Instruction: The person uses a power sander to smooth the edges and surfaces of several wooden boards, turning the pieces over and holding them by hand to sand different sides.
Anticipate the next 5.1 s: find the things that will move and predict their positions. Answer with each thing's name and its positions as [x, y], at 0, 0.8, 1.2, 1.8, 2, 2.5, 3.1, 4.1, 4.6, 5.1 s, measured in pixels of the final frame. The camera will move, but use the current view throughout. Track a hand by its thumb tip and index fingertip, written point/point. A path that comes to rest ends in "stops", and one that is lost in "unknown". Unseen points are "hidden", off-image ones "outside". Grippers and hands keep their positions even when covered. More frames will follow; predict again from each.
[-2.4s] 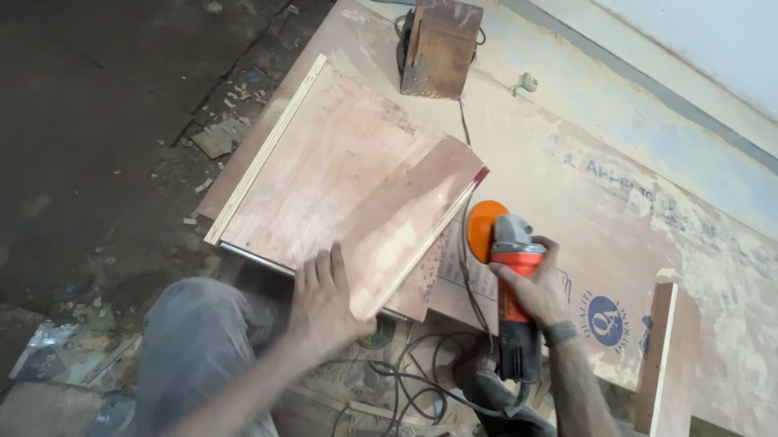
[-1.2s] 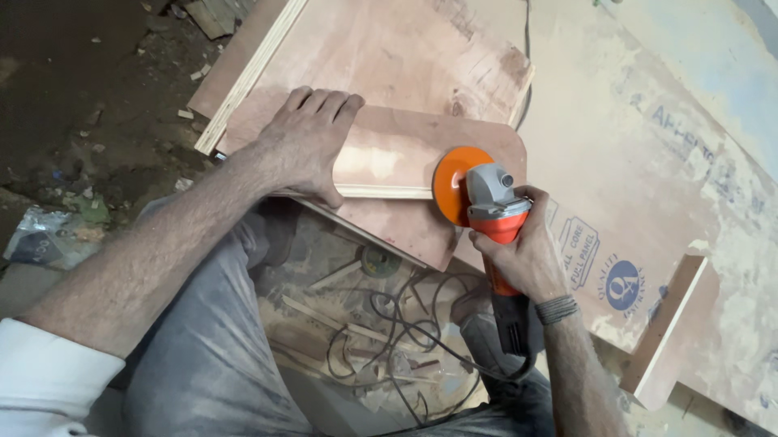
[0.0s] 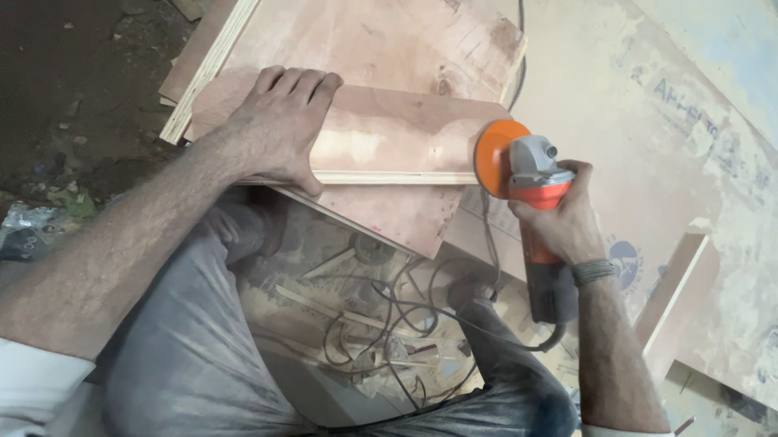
orange angle grinder with sanding disc: [540, 212] [552, 215] [553, 197] [523, 213] [530, 204] [531, 196] [495, 200] [589, 237] [554, 211] [560, 207]
right hand: [514, 206]/[563, 166] [528, 208]/[578, 166] [529, 194]/[578, 155] [503, 208]/[551, 162] [507, 198]/[555, 155] [504, 194]/[553, 153] [476, 196]/[523, 151] [568, 221]/[622, 204] [532, 200]/[581, 164] [537, 204]/[587, 168]

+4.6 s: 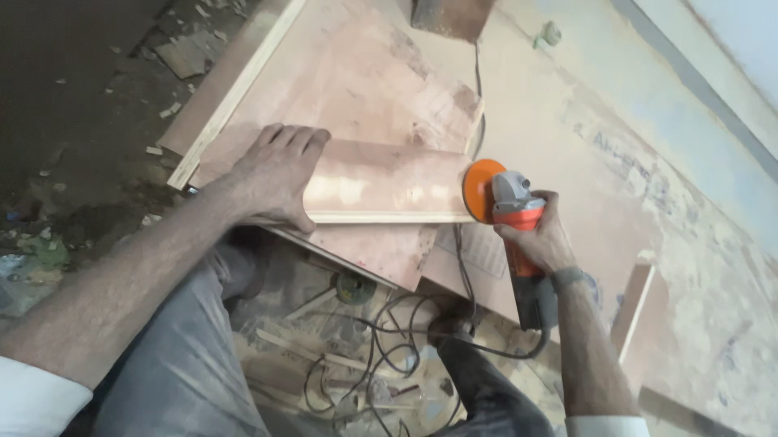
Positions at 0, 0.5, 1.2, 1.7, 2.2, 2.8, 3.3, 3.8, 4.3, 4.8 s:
orange angle grinder with sanding disc: [520, 234] [525, 230] [542, 231] [504, 243] [436, 239] [541, 319] [544, 350] [530, 341] [491, 315] [490, 290]
plywood board with rounded corners and edge strip: [340, 178] [339, 173] [339, 169] [332, 176] [337, 173] [334, 178] [334, 175] [409, 124] [411, 137] [413, 153]
left hand: [305, 225]/[320, 129] [302, 226]/[318, 127] [305, 226]/[313, 123] [270, 231]/[265, 120] [268, 230]/[258, 110] [311, 226]/[303, 118] [318, 223]/[372, 133] [355, 123]/[439, 143] [365, 207]/[448, 175] [371, 218]/[446, 168]
right hand: [500, 226]/[537, 192] [504, 228]/[543, 195] [520, 226]/[563, 195] [480, 238]/[523, 204] [415, 236]/[450, 189] [543, 295]/[583, 294] [550, 327]/[578, 324] [539, 318]/[529, 304] [502, 293]/[478, 289] [496, 270]/[473, 266]

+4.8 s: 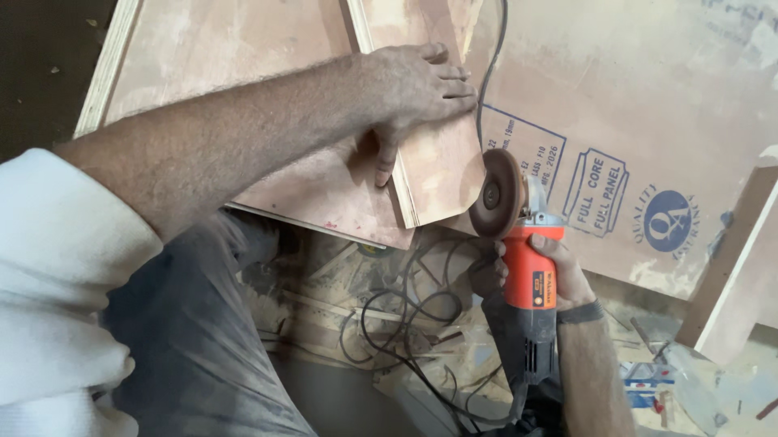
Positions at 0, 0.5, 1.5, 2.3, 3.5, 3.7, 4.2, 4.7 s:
orange angle grinder with sanding disc: [530, 263] [523, 278] [524, 297] [520, 287] [466, 314] [442, 338] [457, 306] [456, 324]
plywood board with rounded corners and edge strip: [417, 85] [421, 89] [421, 103] [418, 108] [406, 117] [406, 120] [413, 119] [419, 105]
left hand: [367, 184]/[468, 98] [369, 183]/[469, 96] [392, 206]/[434, 95] [394, 202]/[435, 98] [387, 208]/[431, 105] [389, 208]/[432, 106] [401, 189]/[444, 117] [405, 199]/[453, 131]
right hand: [539, 239]/[509, 230] [530, 257]/[501, 251] [531, 280]/[505, 266] [527, 269]/[501, 257] [480, 299]/[456, 281] [463, 324]/[443, 302] [480, 292]/[457, 270] [482, 312]/[458, 290]

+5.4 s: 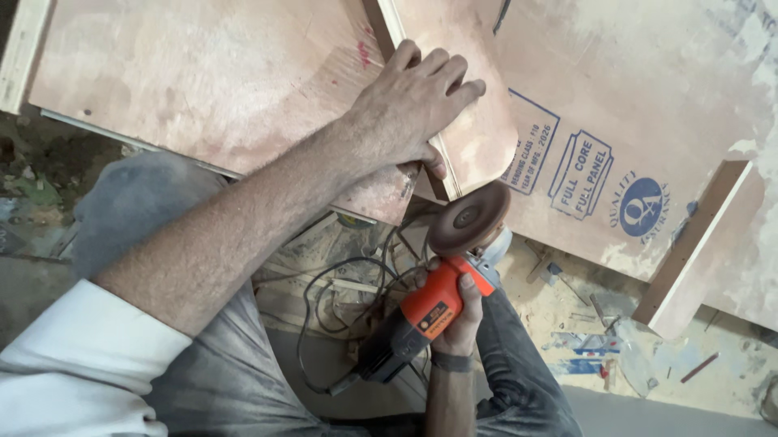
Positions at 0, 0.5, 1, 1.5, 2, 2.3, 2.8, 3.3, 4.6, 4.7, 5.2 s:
orange angle grinder with sanding disc: [441, 289] [434, 284] [496, 316] [509, 317] [557, 317] [594, 321] [587, 326] [558, 349] [532, 235] [541, 228] [519, 248]
plywood board with rounded corners and edge strip: [440, 63] [437, 62] [417, 4] outside [321, 76] [291, 97] [272, 171] [290, 121] [311, 108] stops
left hand: [429, 170]/[475, 83] [428, 175]/[469, 84] [414, 127]/[494, 54] [423, 123]/[455, 48] [419, 148]/[451, 116] [419, 162]/[448, 113] [377, 236]/[416, 200] [357, 194]/[426, 180] [450, 133]/[459, 87] stops
right hand: [471, 278]/[449, 252] [464, 271]/[437, 249] [526, 299]/[506, 275] [533, 305]/[520, 280] [560, 298]/[603, 274] [592, 296]/[639, 277] [584, 300]/[641, 278] [570, 327]/[568, 308] [556, 216]/[516, 211] [563, 208]/[524, 199] [538, 229]/[501, 226]

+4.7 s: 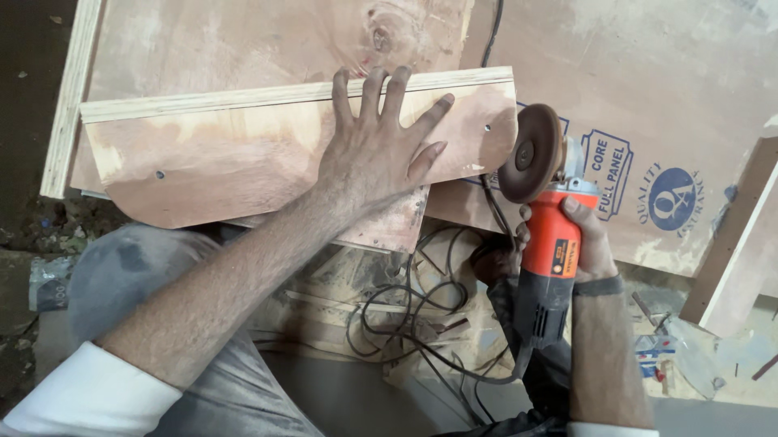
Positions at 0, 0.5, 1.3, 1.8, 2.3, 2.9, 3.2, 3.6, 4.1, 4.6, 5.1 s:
orange angle grinder with sanding disc: [553, 226] [532, 249] [480, 268] [477, 272] [450, 287] [447, 283] [448, 292] [498, 302] [520, 311] [537, 281] [521, 308]
plywood board with rounded corners and edge strip: [300, 146] [294, 146] [294, 146] [298, 147] [298, 148] [301, 145] [304, 144] [304, 139] [330, 123] [374, 117] [338, 28]
left hand: [439, 147]/[443, 100] [436, 146]/[440, 99] [424, 139]/[438, 100] [425, 140]/[439, 99] [426, 144]/[439, 101] [423, 146]/[437, 100] [426, 145]/[441, 99] [420, 201]/[433, 97] [396, 194]/[432, 103] [436, 167]/[456, 80] outside
right hand: [572, 204]/[532, 198] [549, 228]/[511, 228] [511, 250]/[474, 236] [508, 255]/[468, 243] [482, 271]/[454, 252] [478, 265]/[453, 246] [479, 276]/[452, 256] [534, 291]/[502, 261] [526, 295]/[491, 275] [503, 274]/[473, 257] [550, 297]/[518, 278]

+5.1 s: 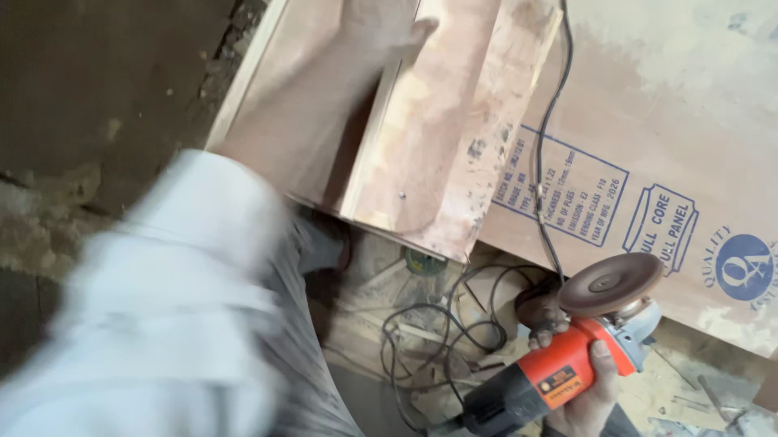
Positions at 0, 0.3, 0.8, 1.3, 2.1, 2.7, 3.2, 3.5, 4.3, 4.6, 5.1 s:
orange angle grinder with sanding disc: [575, 356] [570, 370] [571, 368] [581, 304] [523, 338] [512, 325] [504, 347] [499, 341] [534, 359] [547, 366] [541, 359]
plywood board with rounded corners and edge strip: [432, 79] [429, 105] [467, 114] [483, 111] [483, 119] [487, 119] [485, 115] [485, 116] [446, 96] [396, 104] [398, 113]
left hand: [435, 50]/[417, 20] [383, 203]/[437, 187] [494, 192]/[530, 161] [531, 138]/[539, 118] [523, 135]/[537, 116] [522, 134]/[534, 116] [523, 131]/[536, 111] [522, 133]/[533, 115] [416, 157]/[490, 98] [420, 150]/[436, 140] [411, 225]/[491, 165]
right hand: [608, 348]/[574, 325] [601, 359]/[571, 330] [612, 356]/[575, 329] [603, 282]/[568, 268] [546, 318]/[519, 300] [539, 307]/[511, 287] [530, 328]/[503, 304] [528, 323]/[503, 301] [570, 346]/[540, 320] [576, 349]/[548, 326] [574, 345]/[550, 318]

